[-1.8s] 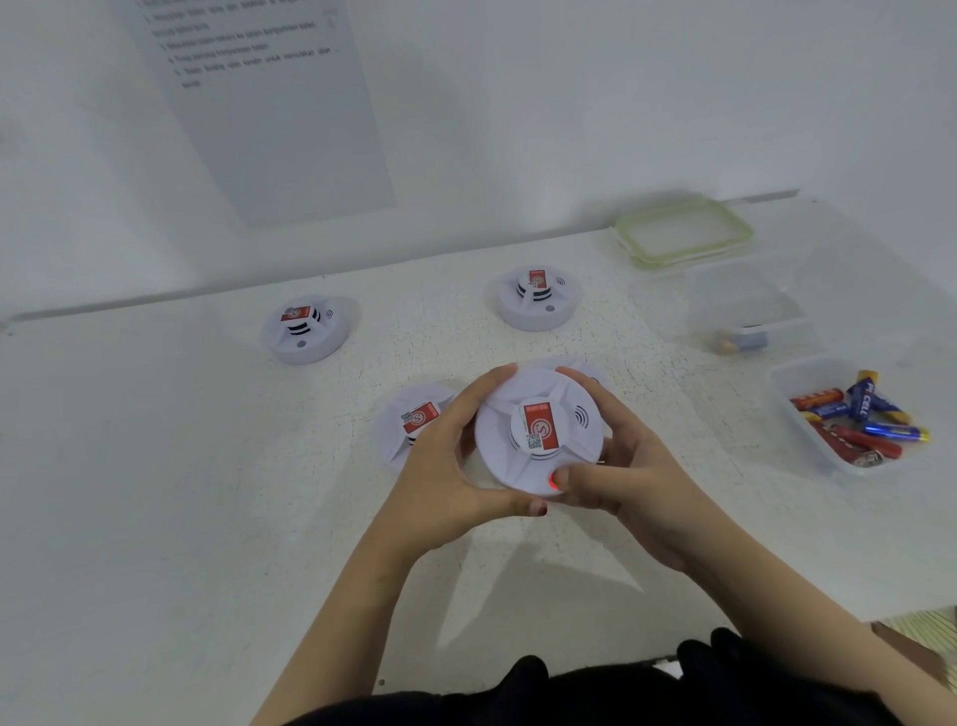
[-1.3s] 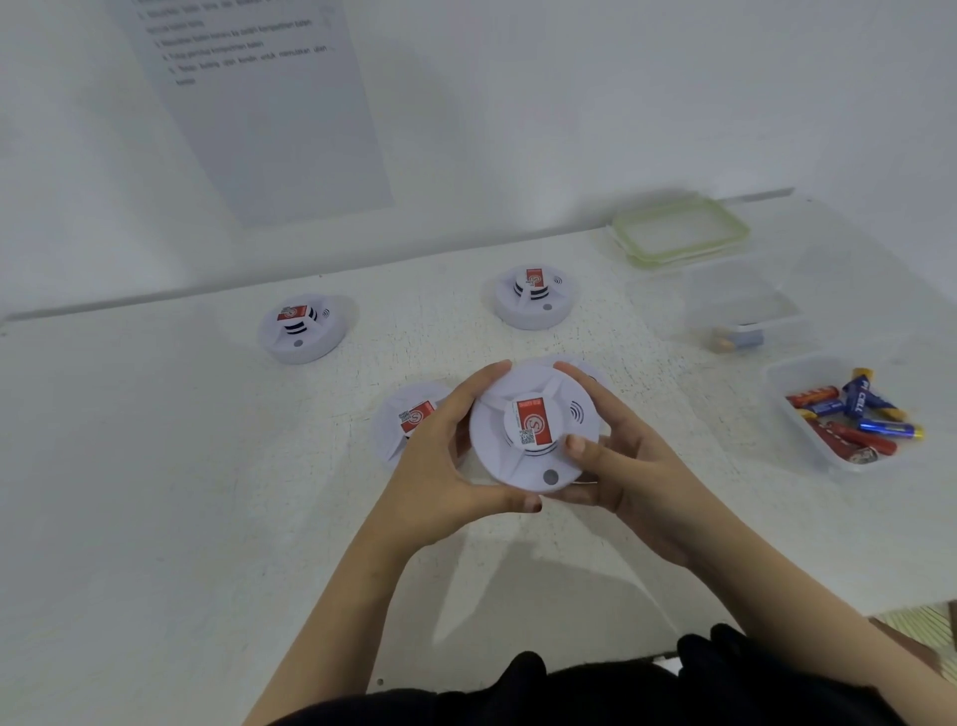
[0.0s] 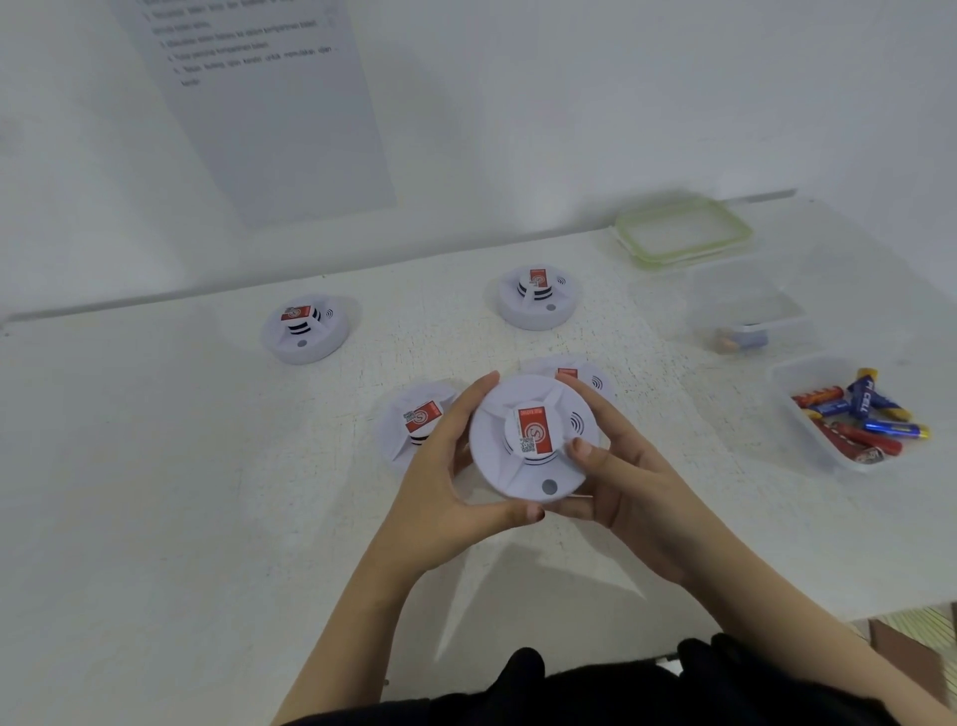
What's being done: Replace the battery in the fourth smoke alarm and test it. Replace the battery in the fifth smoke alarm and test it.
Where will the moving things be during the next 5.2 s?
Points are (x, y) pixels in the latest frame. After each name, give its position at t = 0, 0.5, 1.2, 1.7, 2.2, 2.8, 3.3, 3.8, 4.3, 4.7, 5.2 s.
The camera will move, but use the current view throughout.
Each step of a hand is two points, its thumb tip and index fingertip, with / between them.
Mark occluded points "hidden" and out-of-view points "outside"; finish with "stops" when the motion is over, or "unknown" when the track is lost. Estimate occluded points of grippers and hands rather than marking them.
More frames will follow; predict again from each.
white round smoke alarm: (534, 436) (529, 433) (516, 434) (512, 433) (493, 420) (438, 310) stops
white round smoke alarm: (305, 328) (305, 328) (305, 328) (305, 328) (305, 328) (305, 328) (305, 328) (305, 325) (307, 322) (367, 343) (482, 382)
white plastic mounting plate: hidden hidden hidden hidden hidden hidden hidden hidden hidden (349, 331) (475, 371)
left hand: (545, 506)/(499, 385) (538, 503)/(493, 393) (532, 496)/(482, 387) (527, 491)/(479, 385) (506, 478)/(466, 375) (442, 353)/(416, 277) (435, 333)/(426, 301) (297, 405)/(272, 405) (293, 417)/(260, 392) (373, 399)/(303, 300) (499, 453)/(451, 336)
right hand: (564, 446)/(551, 381) (557, 446)/(549, 378) (549, 464)/(536, 381) (546, 460)/(531, 377) (532, 454)/(515, 362) (448, 342)/(447, 283) (446, 334)/(449, 304) (314, 343)/(316, 288) (277, 319)/(304, 323) (375, 287)/(341, 342) (493, 372)/(488, 325)

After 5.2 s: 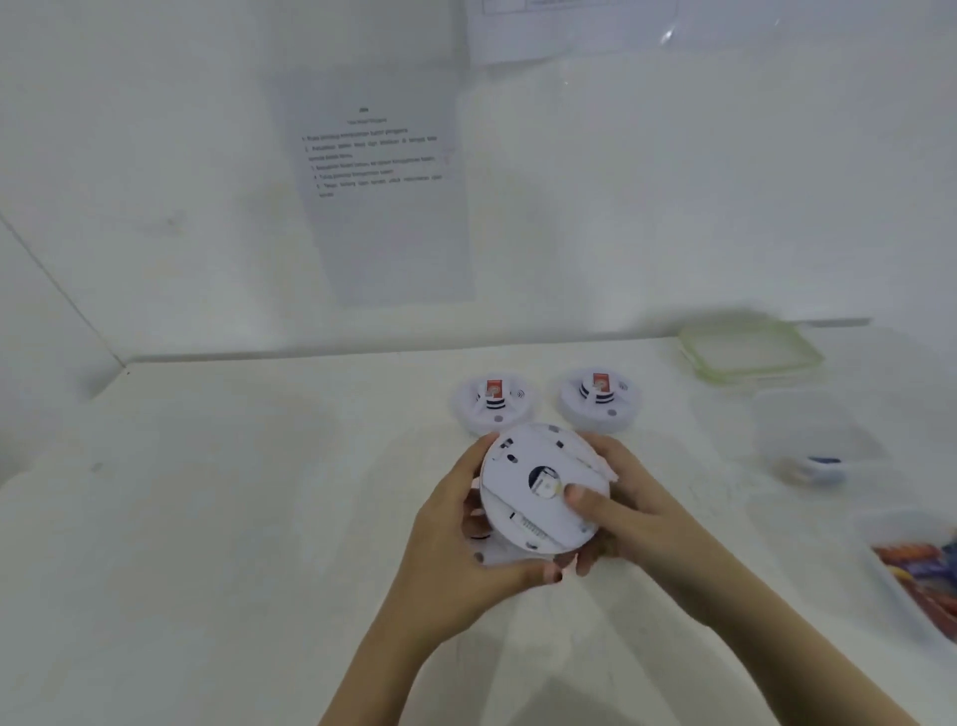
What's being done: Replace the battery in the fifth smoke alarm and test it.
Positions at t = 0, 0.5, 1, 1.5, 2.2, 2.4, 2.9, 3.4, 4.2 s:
white round smoke alarm: (544, 488) (610, 540) (610, 574) (612, 591) (618, 599) (614, 596) (617, 541) (771, 537) (934, 521)
white plastic mounting plate: (544, 484) (606, 528) (606, 561) (609, 579) (621, 590) (669, 549) (742, 685) stops
dark blue and red battery: hidden hidden hidden hidden hidden (612, 604) (619, 550) (797, 543) outside
dark blue and red battery: hidden hidden hidden hidden hidden (571, 573) (571, 530) (709, 523) (854, 519)
left hand: (558, 568)/(524, 445) (625, 631)/(582, 472) (624, 680)/(592, 509) (617, 693)/(596, 526) (623, 702)/(600, 522) (631, 702)/(599, 526) (630, 638)/(600, 491) (824, 646)/(747, 462) outside/(935, 451)
right hand: (560, 484)/(557, 436) (642, 537)/(612, 487) (625, 634)/(589, 524) (645, 664)/(586, 541) (644, 672)/(599, 539) (687, 630)/(653, 508) outside/(719, 630) (846, 563)/(834, 487) outside/(919, 480)

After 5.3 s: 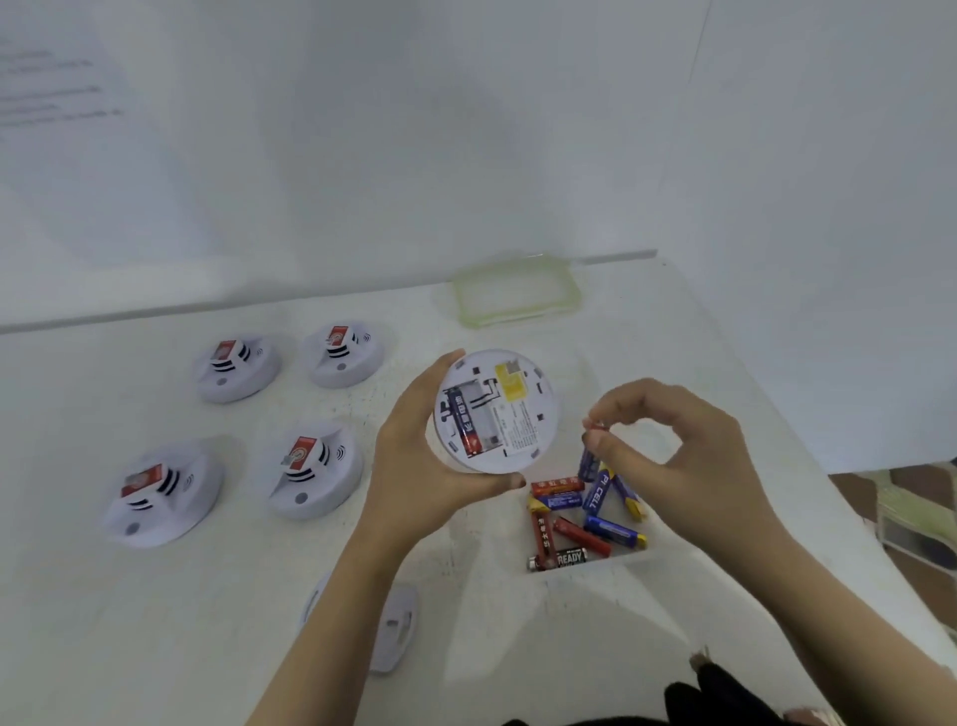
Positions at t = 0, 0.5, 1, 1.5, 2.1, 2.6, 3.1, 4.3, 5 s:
white round smoke alarm: (495, 410) (533, 420) (544, 426) (533, 415) (462, 381) (446, 365) (448, 358) (498, 368) (496, 368)
dark blue and red battery: (464, 421) (496, 425) (511, 433) (508, 422) (553, 486) stops
blue and yellow battery: (523, 406) (523, 406) (523, 406) (523, 406) (523, 406) (523, 406) (515, 375) (487, 363) (490, 374)
left hand: (531, 485)/(471, 359) (561, 487)/(511, 350) (564, 492)/(531, 363) (555, 471)/(516, 358) (501, 438)/(436, 345) (487, 421)/(407, 325) (480, 405)/(419, 319) (527, 426)/(466, 321) (533, 431)/(479, 318)
right hand: (588, 431)/(589, 426) (522, 436)/(521, 348) (533, 453)/(536, 377) (519, 455)/(513, 372) (595, 471)/(580, 487) (529, 380)/(513, 379) (514, 377)/(501, 361) (484, 348)/(474, 323) (496, 346)/(469, 346)

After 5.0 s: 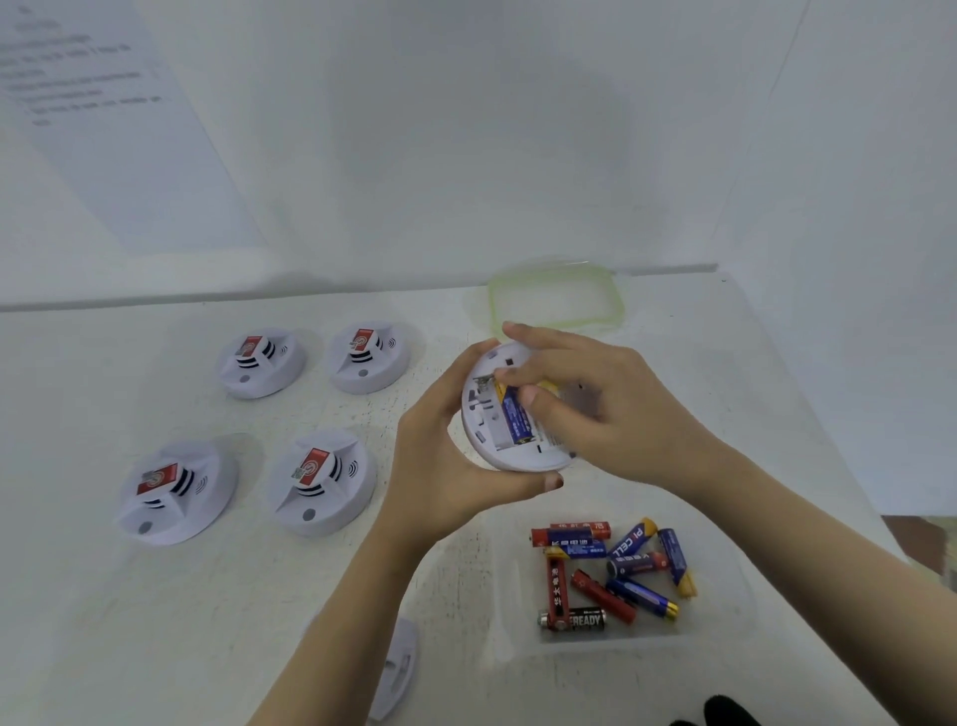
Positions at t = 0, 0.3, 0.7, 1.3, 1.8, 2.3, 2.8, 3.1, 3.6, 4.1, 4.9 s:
white round smoke alarm: (522, 407) (502, 412) (466, 402) (472, 398) (507, 407) (516, 419) (512, 437) (467, 467) (298, 522) (202, 563) (206, 568)
white plastic mounting plate: (386, 666) (386, 666) (386, 666) (386, 666) (386, 666) (386, 666) (386, 666) (386, 666) (386, 666) (366, 645) (244, 560)
blue and yellow battery: (514, 413) (485, 417) (451, 406) (458, 401) (490, 394) (501, 422) (493, 442) (442, 473) (258, 534) (152, 575) hidden
blue and yellow battery: hidden hidden (545, 430) (547, 344) (479, 423) (484, 432) (474, 448) (434, 474) (269, 526) (182, 560) hidden
left hand: (558, 483)/(506, 350) (533, 480)/(476, 361) (498, 464)/(437, 352) (505, 457)/(442, 349) (520, 475)/(481, 366) (547, 492)/(486, 360) (530, 515)/(476, 383) (506, 549)/(444, 393) (317, 617)/(284, 449) (211, 661)/(199, 488) (191, 673)/(200, 491)
right hand: (523, 387)/(493, 380) (546, 355)/(515, 337) (531, 415)/(527, 409) (548, 347)/(544, 317) (502, 429)/(487, 427) (491, 463)/(475, 389) (482, 480)/(484, 380) (440, 507)/(437, 397) (381, 556)/(367, 499) (286, 706)/(341, 614) (140, 639)/(185, 517)

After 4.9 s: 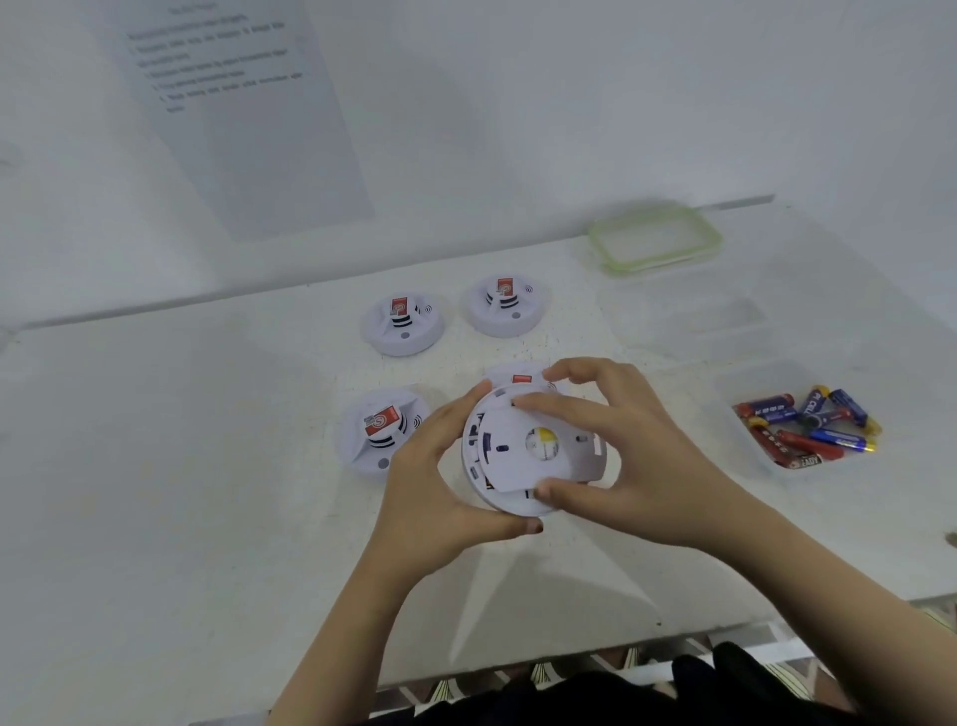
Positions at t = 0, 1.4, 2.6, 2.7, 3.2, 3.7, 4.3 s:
left hand: (540, 531)/(499, 389) (529, 523)/(504, 385) (527, 517)/(514, 377) (529, 516)/(514, 379) (525, 507)/(502, 368) (524, 521)/(510, 378) (530, 513)/(505, 372)
right hand: (536, 486)/(513, 402) (548, 467)/(518, 395) (545, 475)/(523, 390) (535, 478)/(524, 391) (523, 469)/(522, 394) (567, 459)/(531, 386) (537, 480)/(526, 395)

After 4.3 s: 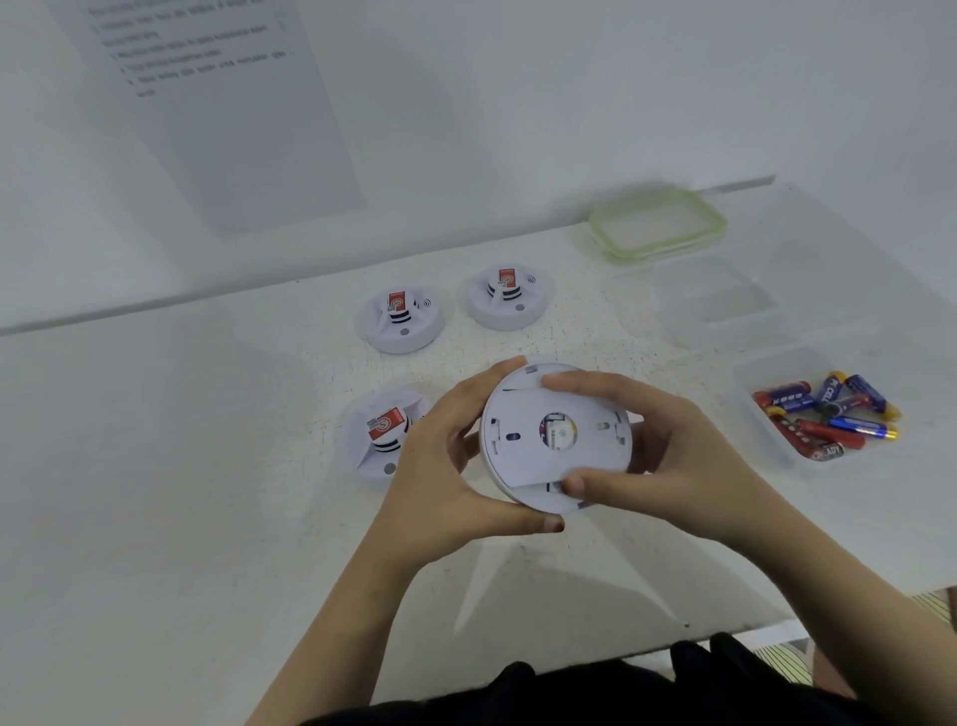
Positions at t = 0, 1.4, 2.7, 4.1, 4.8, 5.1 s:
left hand: (553, 518)/(520, 369) (554, 522)/(532, 380) (550, 529)/(538, 375) (571, 524)/(500, 374) (571, 509)/(516, 385) (576, 507)/(525, 389)
right hand: (564, 485)/(546, 394) (581, 486)/(546, 389) (599, 475)/(554, 390) (553, 497)/(541, 396) (544, 489)/(555, 390) (543, 481)/(569, 385)

